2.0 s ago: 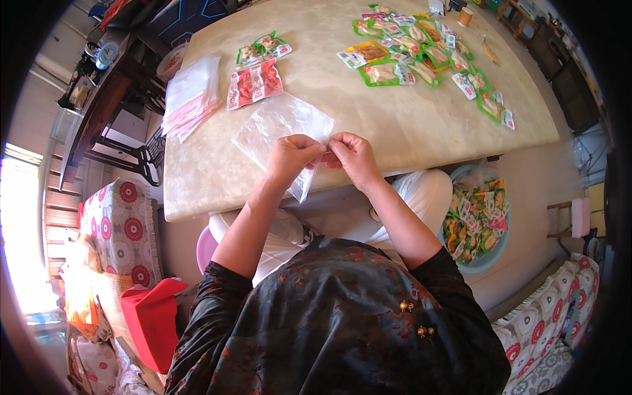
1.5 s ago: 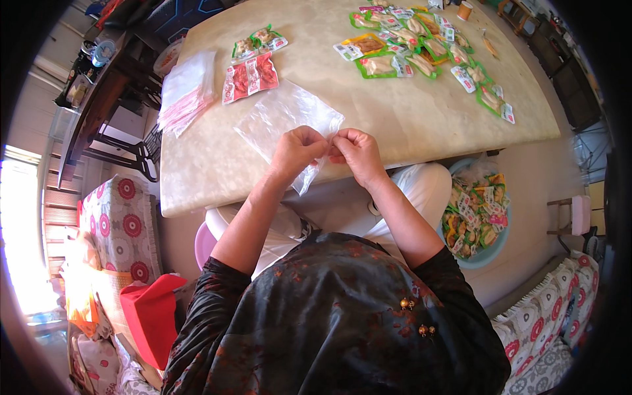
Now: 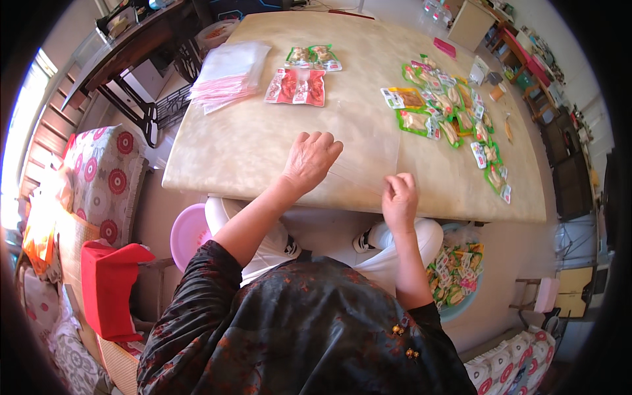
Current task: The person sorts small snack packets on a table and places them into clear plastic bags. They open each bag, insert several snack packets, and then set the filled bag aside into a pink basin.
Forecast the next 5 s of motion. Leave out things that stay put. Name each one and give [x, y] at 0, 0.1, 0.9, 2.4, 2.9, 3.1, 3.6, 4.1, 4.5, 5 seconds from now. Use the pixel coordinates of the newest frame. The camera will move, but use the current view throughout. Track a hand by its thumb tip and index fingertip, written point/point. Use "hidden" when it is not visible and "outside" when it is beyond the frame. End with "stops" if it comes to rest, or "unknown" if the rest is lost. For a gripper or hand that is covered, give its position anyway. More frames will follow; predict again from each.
clear plastic zip bag: [357, 153] [355, 151] [351, 145] [350, 142] [354, 142] [357, 140] [354, 141] stops
red snack packet: [310, 87] [310, 87] [314, 85] [330, 161] [338, 145] [345, 135] [342, 121] [344, 106] stops
red snack packet: [281, 86] [281, 86] [281, 86] [281, 86] [281, 86] [281, 86] [281, 86] [281, 86] [295, 81] [284, 118]
left hand: [329, 157]/[339, 151] [325, 153]/[333, 145] [315, 99]/[298, 77] [327, 172]/[328, 165] [321, 171]/[322, 139] [330, 154]/[336, 139] [342, 151]/[344, 150] [341, 138]/[344, 134] [307, 97]/[291, 80] [277, 124]/[267, 115]
right hand: [390, 184]/[388, 177] [386, 183]/[383, 176] [372, 174]/[372, 174] [364, 172]/[367, 170] stops

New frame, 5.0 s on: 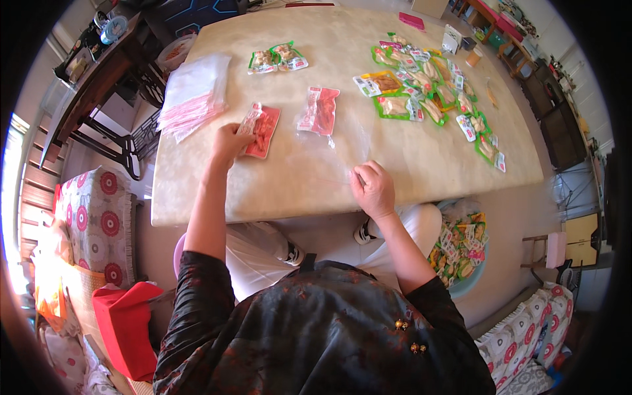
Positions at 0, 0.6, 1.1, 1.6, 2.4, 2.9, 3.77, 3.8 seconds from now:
clear plastic zip bag: [331, 138] [332, 135] [337, 135] [340, 135] [305, 138] [305, 140] stops
red snack packet: [259, 129] [312, 199] [346, 140] [358, 119] [326, 120] stops
green snack packet: [262, 62] [262, 62] [262, 62] [262, 62] [262, 62] [262, 62] [246, 95] [243, 102]
left hand: [253, 136]/[241, 129] [290, 198]/[294, 198] [331, 150]/[334, 142] [343, 124]/[344, 118] [303, 144]/[303, 136] [301, 158]/[300, 160] [243, 101]/[236, 102] [239, 106]/[232, 106]
right hand: [353, 173]/[356, 174] [351, 170]/[352, 165] [354, 179]/[349, 168] [354, 182]/[350, 174] [333, 179]/[327, 175] [333, 183]/[330, 180] stops

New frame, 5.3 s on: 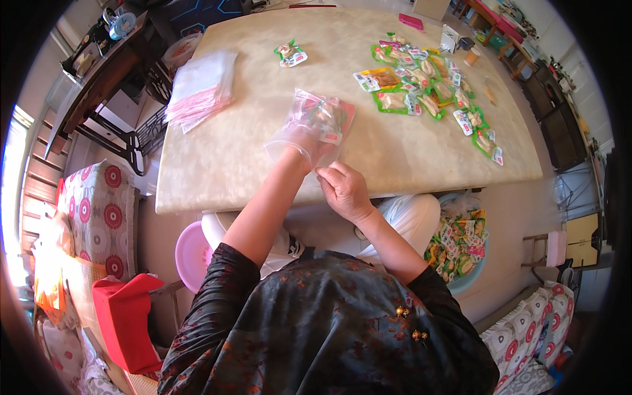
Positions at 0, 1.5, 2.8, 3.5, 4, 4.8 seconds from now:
clear plastic zip bag: [314, 130] [325, 142] [316, 124] [320, 124] [318, 138] [317, 156]
red snack packet: [304, 107] [304, 107] [311, 109] hidden hidden [299, 154]
green snack packet: [326, 120] [345, 131] [341, 119] [344, 117] [334, 134] [334, 134]
green snack packet: [290, 53] [295, 52] [313, 167] [319, 104] [310, 117] [306, 129]
left hand: [318, 121]/[323, 112] [305, 60]/[287, 61] [297, 173]/[305, 167] [318, 120]/[314, 112] [310, 152]/[308, 140] [282, 202]/[289, 192]
right hand: [325, 177]/[324, 173] [339, 191]/[337, 189] [334, 150]/[334, 146] [330, 161]/[329, 156] [331, 178]/[322, 172] [348, 201]/[343, 194]

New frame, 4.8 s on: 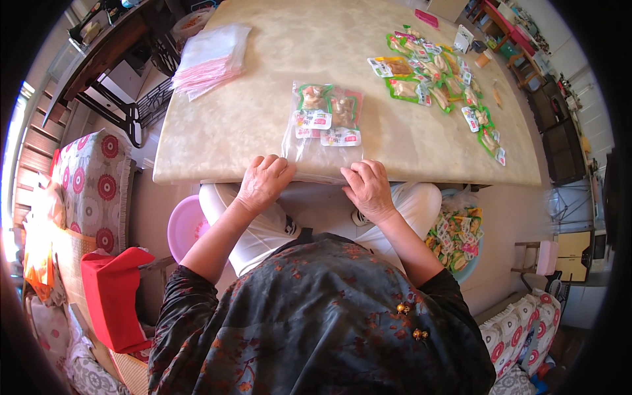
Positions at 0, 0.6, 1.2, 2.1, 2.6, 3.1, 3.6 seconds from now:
clear plastic zip bag: [323, 133] [325, 139] [332, 123] [321, 130] [319, 128] [332, 125] [332, 124]
red snack packet: [304, 130] [305, 143] [311, 136] hidden hidden [314, 139] [311, 139]
red snack packet: [354, 99] [353, 105] [352, 139] hidden hidden [349, 140] [347, 140]
left hand: [283, 179]/[291, 169] [282, 184]/[287, 177] [299, 112]/[300, 113] [311, 120]/[310, 119] [306, 122]/[305, 122] [298, 121]/[298, 122] [299, 121]/[296, 112]
right hand: [351, 182]/[347, 174] [368, 174]/[369, 171] [378, 124]/[375, 127] [324, 122]/[326, 123] [326, 124]/[330, 125] [362, 128]/[366, 129] [372, 129]/[375, 133]

